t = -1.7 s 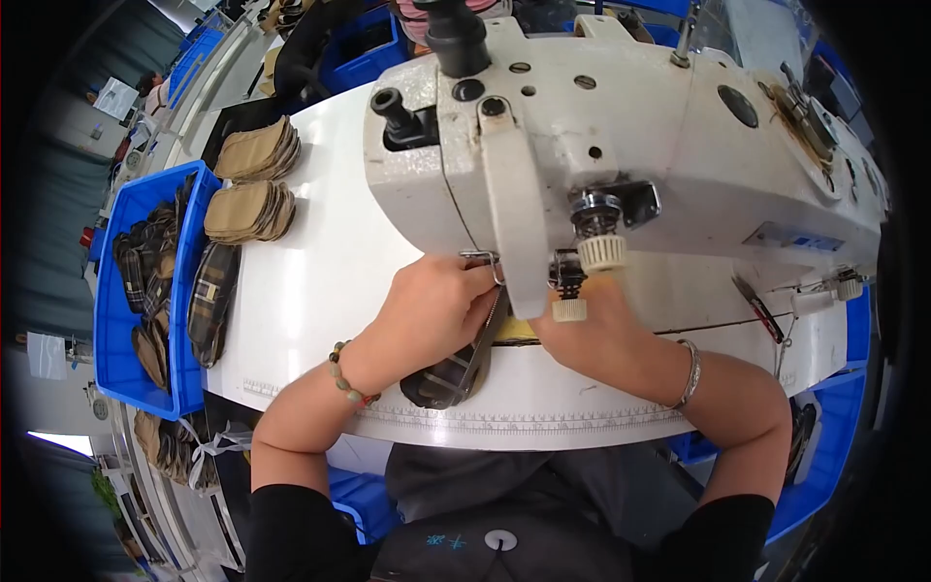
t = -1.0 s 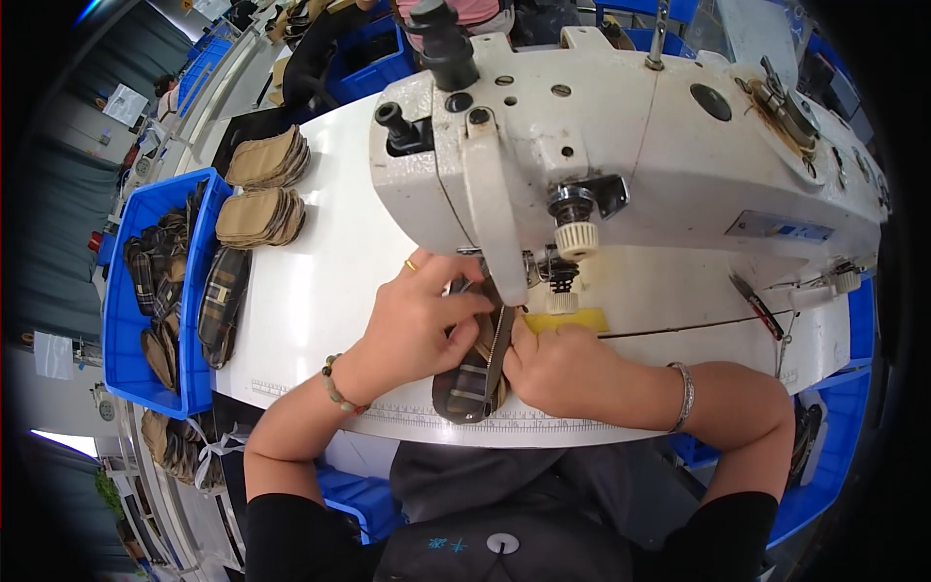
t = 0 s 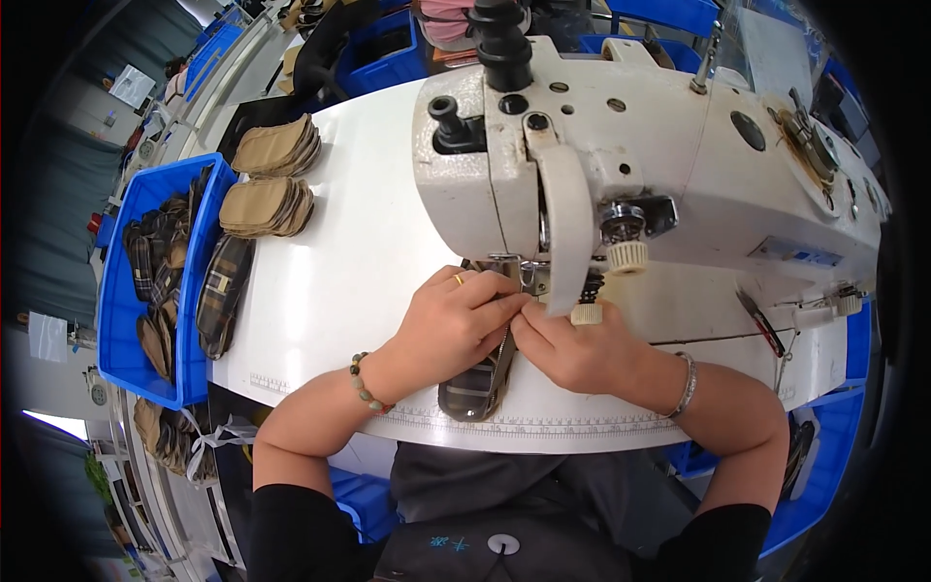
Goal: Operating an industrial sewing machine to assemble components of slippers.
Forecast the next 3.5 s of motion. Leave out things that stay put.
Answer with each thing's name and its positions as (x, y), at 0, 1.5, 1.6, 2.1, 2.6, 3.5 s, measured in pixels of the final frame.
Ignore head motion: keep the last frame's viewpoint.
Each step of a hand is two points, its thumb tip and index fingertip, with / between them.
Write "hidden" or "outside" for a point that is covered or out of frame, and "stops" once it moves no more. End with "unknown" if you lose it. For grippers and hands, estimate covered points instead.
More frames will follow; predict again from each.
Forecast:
plaid slipper piece with tan lining: (480, 346) (493, 335) (491, 338) (488, 336) (493, 311) (489, 296)
left hand: (502, 322)/(522, 300) (497, 309)/(511, 291) (495, 329)/(508, 308) (496, 352)/(511, 332) (507, 311)/(520, 297) (498, 357)/(520, 328)
right hand: (536, 337)/(533, 321) (536, 362)/(541, 348) (540, 374)/(542, 355) (540, 388)/(535, 364) (557, 357)/(542, 331) (536, 371)/(540, 355)

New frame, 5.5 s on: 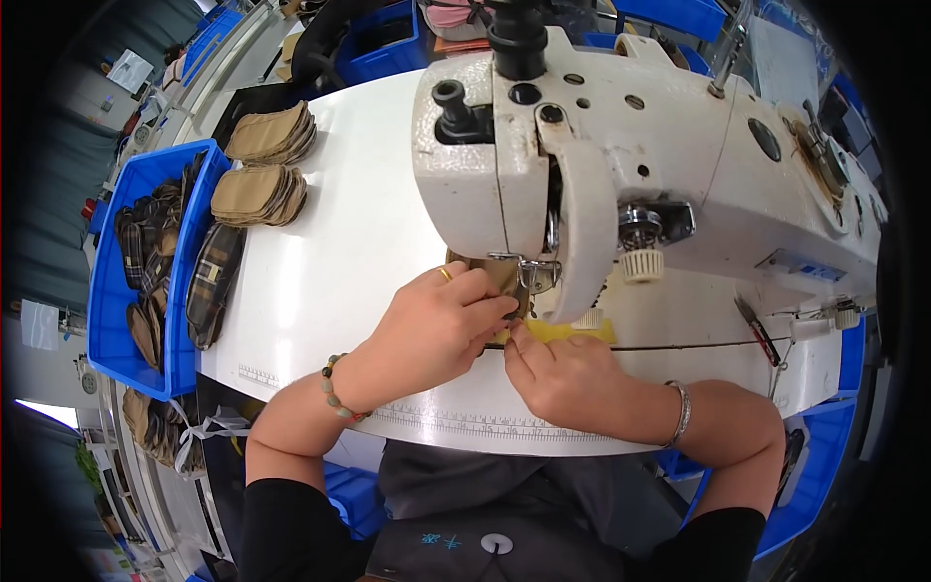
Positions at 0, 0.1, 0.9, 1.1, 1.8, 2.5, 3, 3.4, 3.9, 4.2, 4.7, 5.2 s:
plaid slipper piece with tan lining: (483, 274) (482, 269) (488, 271) (489, 271) (462, 248) (454, 242) (452, 232) (453, 232) (453, 231) (451, 234) (450, 235) (440, 247)
left hand: (494, 330)/(507, 310) (493, 332)/(513, 313) (493, 304)/(509, 291) (488, 292)/(507, 274) (479, 302)/(508, 285) (488, 298)/(509, 275) (484, 289)/(498, 272) (493, 294)/(508, 283) (491, 301)/(500, 289) (492, 300)/(502, 290) (494, 296)/(512, 283) (495, 302)/(513, 277)
right hand: (529, 368)/(521, 346) (527, 369)/(519, 348) (532, 336)/(523, 313) (535, 337)/(519, 311) (535, 339)/(522, 312) (544, 319)/(529, 302) (539, 299)/(532, 283) (542, 305)/(530, 285) (549, 310)/(531, 283) (551, 309)/(533, 284) (563, 317)/(542, 288) (545, 306)/(545, 302)

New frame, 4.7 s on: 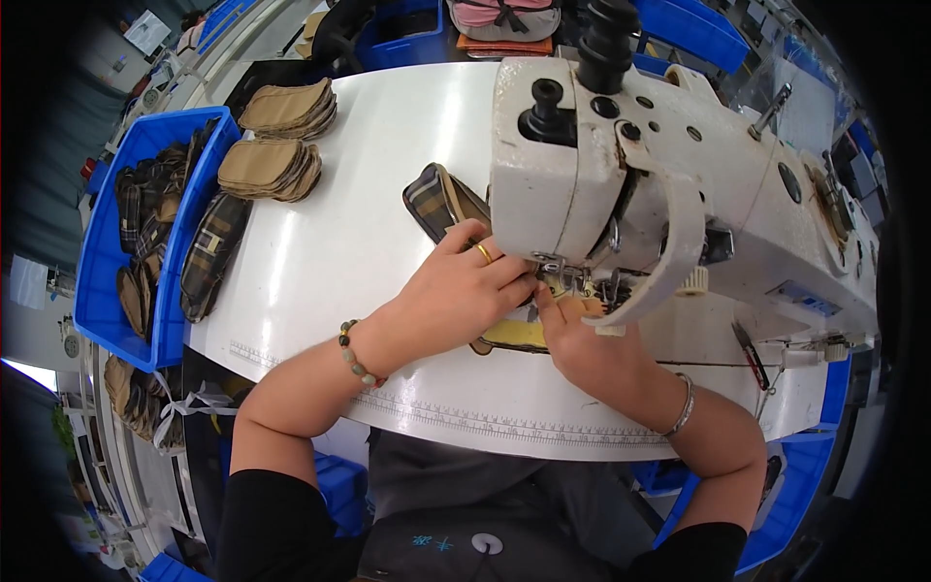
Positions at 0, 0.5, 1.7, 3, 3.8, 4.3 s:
plaid slipper piece with tan lining: (465, 230) (456, 241) (451, 251) (453, 244) (455, 245) (442, 343)
left hand: (506, 296)/(523, 285) (505, 301)/(526, 279) (507, 308)/(526, 288) (500, 294)/(522, 282) (504, 285)/(526, 263) (484, 392)/(513, 384)
right hand: (567, 324)/(549, 293) (552, 310)/(552, 306) (545, 306)/(555, 313) (556, 317)/(549, 303) (558, 310)/(550, 295) (540, 339)/(535, 337)

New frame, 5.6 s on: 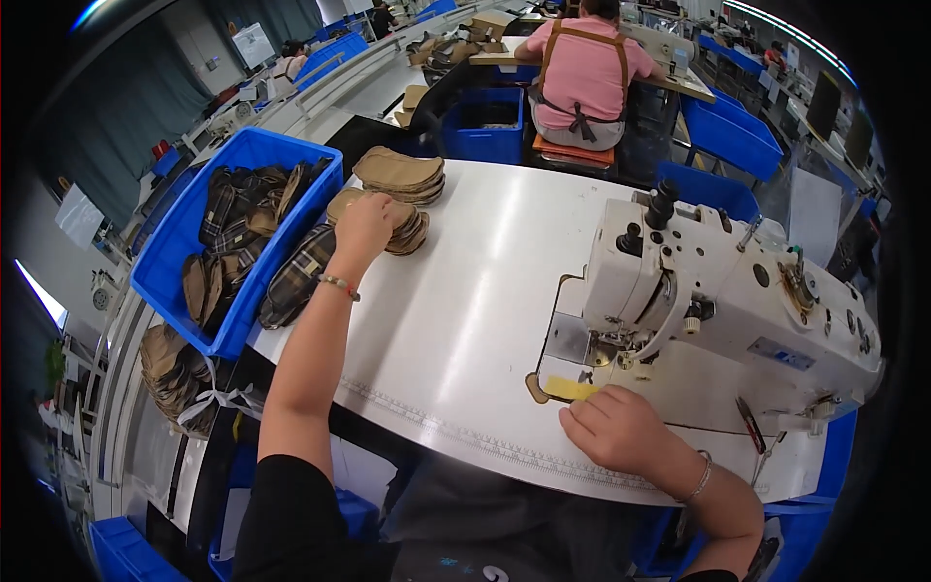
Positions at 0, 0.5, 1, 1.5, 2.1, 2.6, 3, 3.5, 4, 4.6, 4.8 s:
tan oval fabric piece: (372, 212) (473, 304) (505, 348) (505, 348) (505, 348) (505, 348) (505, 348) (505, 348) (505, 348) (495, 319) (481, 321)
dark plaid slipper upper: (297, 276) (297, 276) (306, 268) (435, 359) (512, 464) (520, 449) (518, 451) (498, 454) (496, 468) (501, 348) (494, 350)
left hand: (393, 205)/(389, 200) (504, 321)/(495, 314) (298, 256)/(286, 248) (406, 354)/(398, 353) (530, 384)/(522, 403) (526, 447)/(533, 429) (535, 450)/(548, 439) (502, 427)/(505, 431) (499, 440)/(495, 439) (565, 360)/(567, 353) (566, 345)/(567, 336)
right hand: (584, 423)/(575, 414) (549, 434)/(541, 408) (543, 432)/(547, 387) (544, 435)/(545, 388) (535, 488)/(527, 481) (553, 413)/(550, 430) (551, 411)/(548, 430) (540, 438)/(536, 451) (526, 463)/(529, 470) (538, 430)/(548, 383) (539, 425)/(552, 383)

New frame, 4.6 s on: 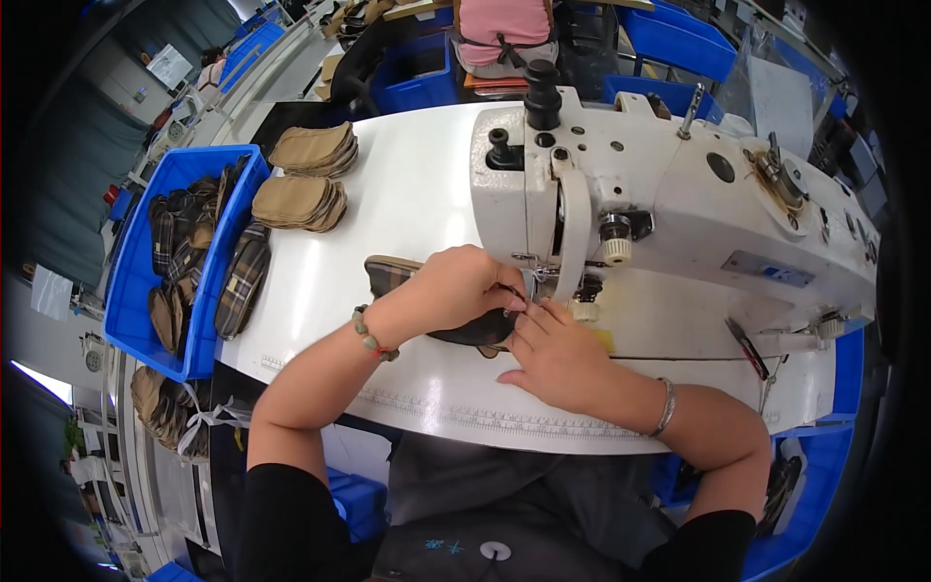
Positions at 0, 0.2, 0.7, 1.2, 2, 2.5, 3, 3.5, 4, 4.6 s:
tan oval fabric piece: (429, 276) (414, 283) (414, 292) (415, 290) (409, 301) (407, 302) (411, 300) (427, 266) stops
dark plaid slipper upper: (444, 306) (436, 310) (440, 323) (440, 320) (441, 329) (442, 330) (443, 330) (458, 295) stops
left hand: (515, 306)/(516, 298) (514, 289)/(515, 278) (519, 307)/(506, 308) (519, 299)/(506, 300) (509, 308)/(510, 303) (508, 307)/(510, 304) (508, 307)/(506, 297) (525, 258)/(540, 238) (517, 260)/(534, 244) (520, 304)/(531, 286)
right hand: (505, 385)/(506, 333) (504, 381)/(507, 334) (525, 382)/(511, 353) (534, 349)/(522, 334) (541, 362)/(530, 344) (543, 364)/(532, 342) (544, 366)/(527, 333) (553, 335)/(542, 303) (560, 329)/(547, 302) (545, 306)/(548, 301)

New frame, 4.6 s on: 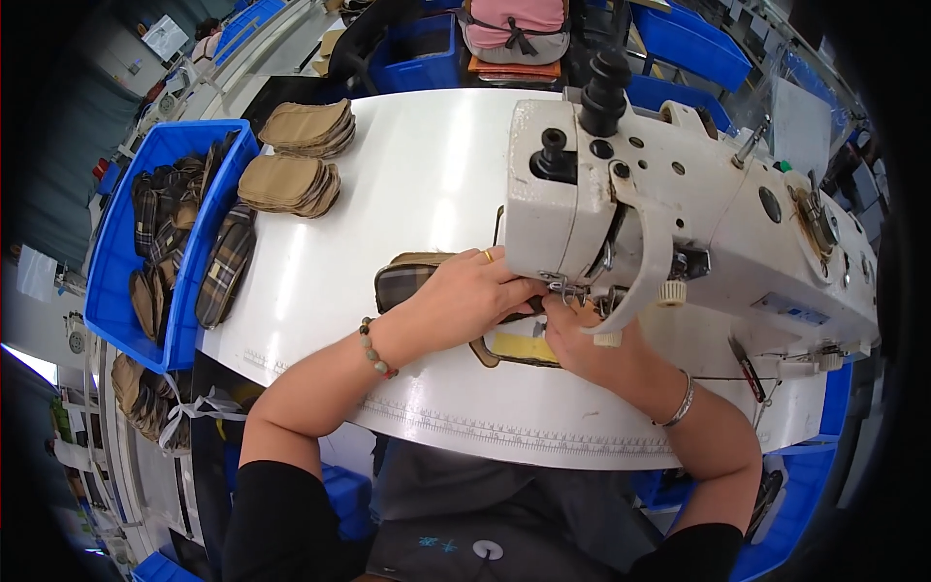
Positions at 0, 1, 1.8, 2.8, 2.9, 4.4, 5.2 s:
dark plaid slipper upper: (458, 288) (459, 288) (458, 288) (460, 326) (459, 333) (471, 355) (477, 363)
left hand: (523, 309)/(535, 291) (524, 309)/(531, 295) (525, 311)/(533, 293) (532, 291)/(529, 272) (530, 290)/(528, 270) (526, 285)/(530, 262) (494, 327)/(523, 304)
right hand: (548, 313)/(552, 306) (563, 353)/(548, 316) (557, 350)/(539, 316) (551, 327)/(547, 301) (550, 327)/(547, 303) (548, 364)/(541, 338) (524, 376)/(530, 357)

